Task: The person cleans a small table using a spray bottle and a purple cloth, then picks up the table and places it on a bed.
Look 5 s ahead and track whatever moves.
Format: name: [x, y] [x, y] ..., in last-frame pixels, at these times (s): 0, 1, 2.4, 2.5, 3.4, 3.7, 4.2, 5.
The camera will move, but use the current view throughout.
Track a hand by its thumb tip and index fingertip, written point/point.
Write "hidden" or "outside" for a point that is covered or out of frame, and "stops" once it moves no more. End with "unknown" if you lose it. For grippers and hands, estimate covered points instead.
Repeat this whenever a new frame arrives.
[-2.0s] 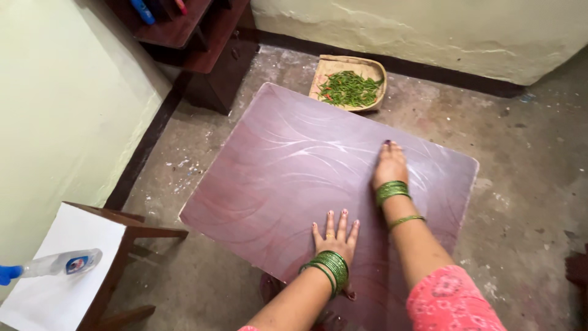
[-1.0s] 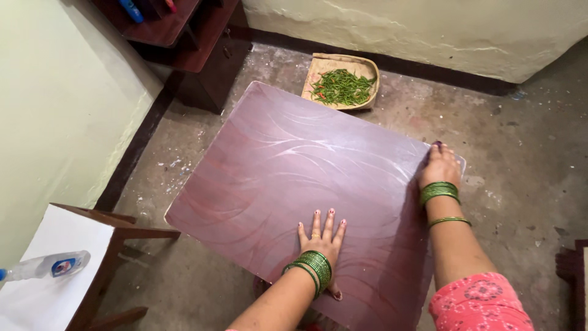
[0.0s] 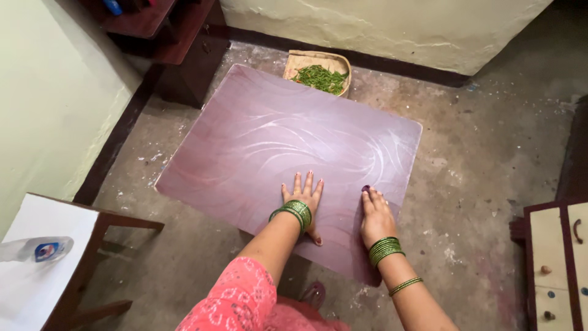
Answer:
purple cloth: [366, 189] [315, 216] [335, 230] [305, 218] [378, 217] [374, 191] [272, 164] [386, 155]
left hand: [319, 247]/[320, 178] [258, 244]/[258, 190] [260, 231]/[264, 191] [259, 232]/[265, 194] [265, 234]/[259, 188] [260, 220]/[252, 169] [255, 222]/[254, 163] [255, 221]/[254, 161]
right hand: [371, 209]/[366, 190] [315, 239]/[316, 219] [329, 256]/[334, 233] [304, 243]/[306, 221] [370, 233]/[376, 217] [365, 205]/[371, 192] [277, 185]/[274, 166] [377, 170]/[382, 157]

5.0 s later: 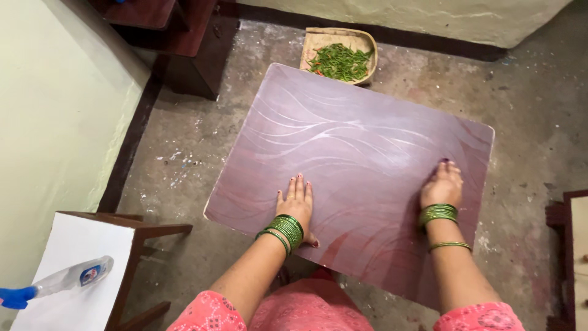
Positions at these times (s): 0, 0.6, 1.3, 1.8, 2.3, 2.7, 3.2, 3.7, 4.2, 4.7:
purple cloth: [445, 161] [304, 144] [434, 128] [422, 160] [311, 170] [404, 181] [441, 216] [409, 202] [283, 182] [266, 214]
left hand: [316, 247]/[307, 179] [312, 248]/[305, 188] [314, 248]/[305, 179] [314, 249]/[305, 179] [313, 249]/[306, 181] [316, 252]/[306, 182] [317, 249]/[307, 186] [254, 212]/[209, 192] [251, 218]/[203, 196] [251, 219]/[203, 196]
right hand: [435, 177]/[439, 162] [310, 164]/[306, 144] [432, 146]/[431, 131] [418, 180]/[421, 162] [321, 190]/[313, 172] [408, 203]/[403, 182] [437, 235]/[439, 217] [405, 223]/[408, 203] [289, 204]/[283, 182] [278, 237]/[267, 214]

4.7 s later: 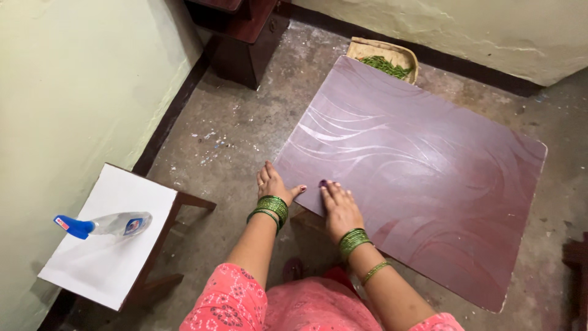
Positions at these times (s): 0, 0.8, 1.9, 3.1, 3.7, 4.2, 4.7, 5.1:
purple cloth: [323, 184] [460, 227] [390, 199] [396, 154] [358, 187] [407, 154] [365, 174] [426, 159]
right hand: [333, 207]/[324, 184] [452, 244]/[457, 227] [397, 224]/[391, 201] [403, 174]/[397, 154] [372, 208]/[360, 188] [408, 171]/[406, 155] [377, 193]/[367, 173] [430, 178]/[426, 160]

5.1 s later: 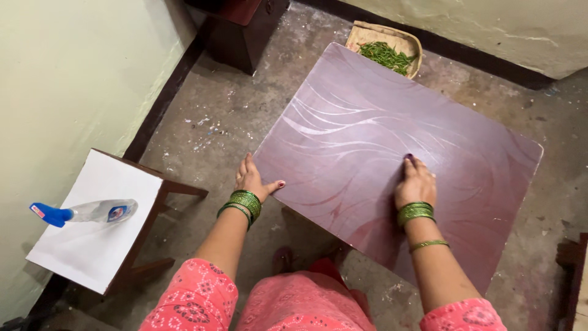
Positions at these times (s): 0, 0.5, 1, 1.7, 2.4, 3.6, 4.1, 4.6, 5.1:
purple cloth: [408, 157] [434, 171] [348, 194] [444, 177] [300, 179] [348, 146] [284, 180] [378, 158] [350, 185]
right hand: [410, 177]/[407, 158] [429, 189]/[431, 171] [358, 216]/[350, 194] [443, 195]/[443, 177] [315, 202]/[303, 181] [357, 163]/[349, 147] [287, 201]/[284, 180] [383, 179]/[378, 158] [362, 206]/[350, 187]

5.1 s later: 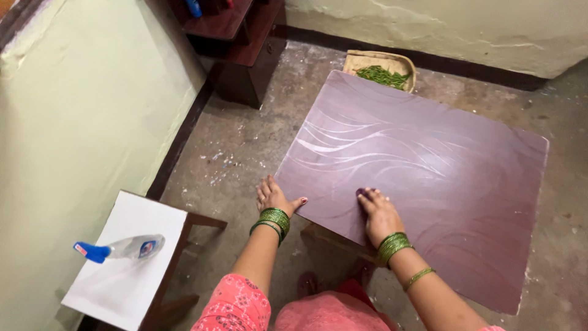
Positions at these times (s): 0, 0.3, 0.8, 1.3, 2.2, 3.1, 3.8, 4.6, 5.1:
purple cloth: [361, 192] [362, 212] [440, 215] [437, 213] [477, 193] [403, 191] [417, 190] [441, 185] [394, 193]
left hand: [307, 201]/[266, 175] [335, 207]/[329, 174] [366, 223]/[347, 180] stops
right hand: [375, 210]/[361, 194] [373, 235]/[361, 214] [446, 239]/[440, 216] [441, 236]/[435, 215] [477, 207]/[473, 191] [411, 212]/[404, 193] [423, 210]/[414, 193] [447, 203]/[438, 187] [398, 216]/[391, 196]

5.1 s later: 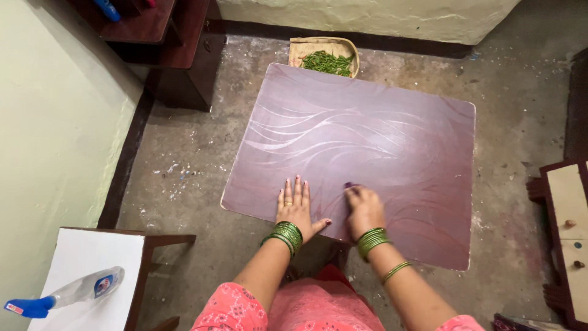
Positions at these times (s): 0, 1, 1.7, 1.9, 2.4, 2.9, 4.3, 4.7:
purple cloth: [350, 187] [412, 189] [371, 197] [408, 188] [449, 149] [445, 160] [439, 136] [402, 117]
left hand: [329, 221]/[303, 180] [329, 222]/[303, 180] [330, 222]/[304, 181] [330, 221]/[304, 181] [329, 219]/[303, 178] [328, 219]/[302, 178] [354, 186]/[323, 144] [355, 186]/[323, 143]
right hand: [358, 208]/[348, 189] [419, 206]/[409, 192] [377, 218]/[367, 199] [414, 210]/[405, 190] [452, 161]/[444, 151] [449, 172]/[440, 162] [443, 147]/[434, 137] [406, 130]/[396, 120]

